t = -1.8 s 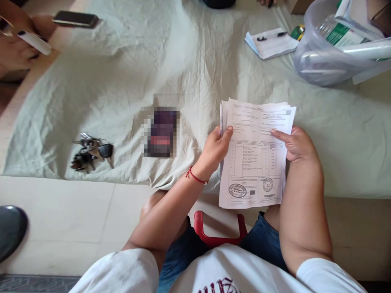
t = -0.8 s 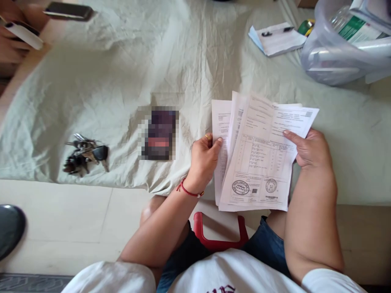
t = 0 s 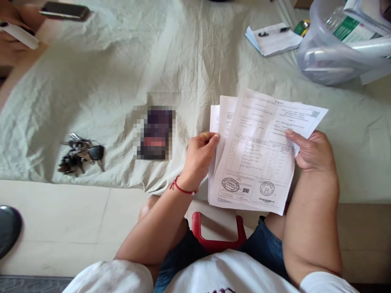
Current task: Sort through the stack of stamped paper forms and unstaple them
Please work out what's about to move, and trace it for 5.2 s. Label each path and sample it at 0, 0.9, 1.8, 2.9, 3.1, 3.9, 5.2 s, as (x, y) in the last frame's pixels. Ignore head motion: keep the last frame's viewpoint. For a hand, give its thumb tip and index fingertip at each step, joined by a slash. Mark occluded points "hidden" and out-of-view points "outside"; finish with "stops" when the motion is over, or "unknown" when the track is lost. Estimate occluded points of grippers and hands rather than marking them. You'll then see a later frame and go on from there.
stack of stamped paper forms: (261, 151) (258, 148) (264, 150) (264, 149) (264, 149) (267, 145) (267, 149)
left hand: (222, 134)/(220, 142) (218, 137)/(209, 132) (221, 135)/(218, 142) (218, 136)/(203, 124) (217, 135)/(210, 130) (210, 131)/(207, 133) (220, 133)/(218, 138)
right hand: (282, 132)/(286, 123) (283, 126)/(291, 118) (291, 123)/(295, 117) (291, 125)/(298, 117) (294, 125)/(300, 117) (304, 124)/(310, 118) (300, 122)/(303, 115)

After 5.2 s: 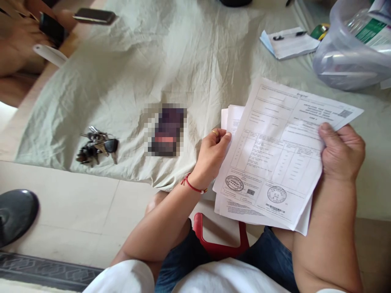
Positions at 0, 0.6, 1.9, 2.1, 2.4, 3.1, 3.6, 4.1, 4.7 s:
stack of stamped paper forms: (279, 152) (283, 152) (276, 159) (271, 164) (269, 168) (264, 160) (264, 159) (262, 159) (264, 166)
left hand: (231, 133)/(228, 139) (227, 133)/(224, 137) (225, 135)/(216, 126) (225, 135)/(219, 127) (226, 136)/(223, 136) (229, 131)/(224, 138) (229, 130)/(228, 138) (226, 131)/(229, 138) (239, 136)/(234, 144)
right hand: (316, 126)/(320, 119) (327, 126)/(326, 122) (311, 128)/(314, 120) (307, 128)/(307, 123) (299, 129)/(302, 125) (297, 130)/(297, 129) (301, 128)/(299, 129) (297, 129)/(299, 124) (290, 130)/(290, 131)

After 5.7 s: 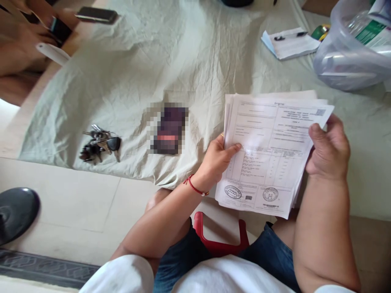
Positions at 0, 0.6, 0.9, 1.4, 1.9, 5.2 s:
stack of stamped paper forms: (266, 153) (326, 100) (325, 139) (325, 133) (327, 102) (301, 92)
left hand: (246, 142)/(241, 135) (244, 130)/(232, 126) (239, 141)/(243, 150) (240, 161)/(247, 162) (227, 133)/(231, 136) (226, 114)/(228, 126)
right hand: (310, 127)/(318, 113) (333, 140)/(345, 119) (359, 142)/(367, 125) (359, 142)/(365, 128) (339, 138)/(345, 121) (297, 143)/(297, 125)

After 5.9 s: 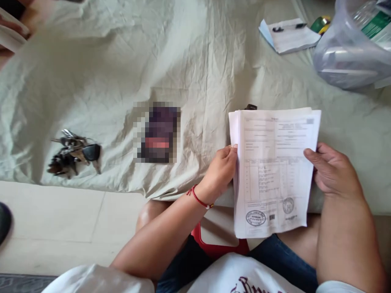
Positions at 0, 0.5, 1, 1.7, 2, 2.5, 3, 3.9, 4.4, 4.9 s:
stack of stamped paper forms: (272, 168) (274, 176) (276, 177) (274, 181) (274, 180) (277, 181) (280, 177) (286, 182) (277, 182) (264, 177)
left hand: (246, 143)/(246, 157) (246, 143)/(237, 154) (236, 134)/(236, 145) (237, 139)/(234, 136) (234, 139)/(233, 137) (230, 141)/(232, 140) (232, 140)/(233, 141) (230, 142)/(229, 144) (231, 134)/(229, 145) (237, 142)/(235, 144)
right hand: (300, 150)/(298, 146) (299, 154)/(297, 151) (301, 151)/(299, 149) (300, 152)/(300, 148) (305, 152)/(305, 153) (308, 151)/(308, 146) (316, 151)/(317, 144) (328, 152)/(332, 153) (315, 151)/(315, 155) (313, 129)/(309, 113)

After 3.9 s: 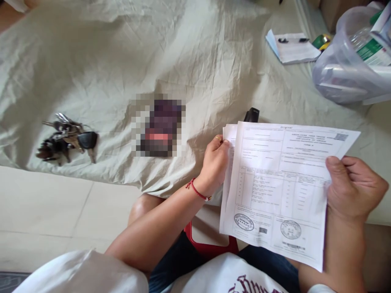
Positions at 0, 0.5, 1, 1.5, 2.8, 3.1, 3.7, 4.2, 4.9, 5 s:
stack of stamped paper forms: (281, 184) (273, 183) (261, 178) (261, 182) (269, 188) (269, 188) (267, 189) (267, 197) (265, 193) (265, 193)
left hand: (231, 142)/(230, 144) (233, 134)/(230, 145) (238, 142)/(236, 145) (239, 144)/(239, 147) (253, 140)/(246, 154) (253, 142)/(248, 155) (257, 138)/(247, 150) (274, 154)/(259, 141) (267, 150)/(260, 153) (268, 153)/(260, 157)
right hand: (321, 159)/(324, 160) (309, 157)/(308, 161) (310, 136)/(307, 121) (262, 138)/(252, 130) (252, 143)/(239, 133) (253, 144)/(237, 133) (264, 141)/(255, 144) (265, 144)/(260, 154) (269, 144)/(263, 153) (269, 144)/(263, 154)

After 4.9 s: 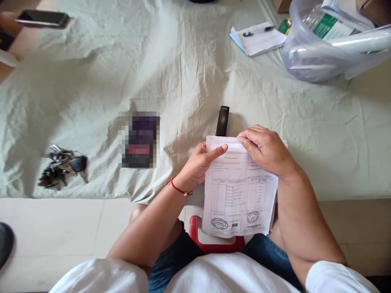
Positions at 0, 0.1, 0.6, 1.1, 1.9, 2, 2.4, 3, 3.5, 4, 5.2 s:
stack of stamped paper forms: (241, 186) (240, 186) (239, 185) (221, 175) (226, 175) (229, 176) (229, 178) (236, 177) (241, 177) (247, 180) (245, 181)
left hand: (232, 144)/(232, 148) (232, 146)/(232, 151) (226, 152)/(226, 156) (200, 148)/(198, 146) (211, 152)/(205, 143) (213, 153)/(208, 144) (217, 153)/(210, 145) (222, 153)/(216, 145) (228, 156)/(223, 149) unknown
right hand: (238, 138)/(238, 147) (238, 138)/(237, 147) (239, 138)/(239, 148) (240, 140)/(230, 136) (251, 129)/(246, 124) (260, 124)/(256, 112) (259, 131)/(249, 128) (251, 142)/(242, 133) (255, 144)/(251, 143) (252, 145)/(252, 146) (248, 143)/(247, 144)

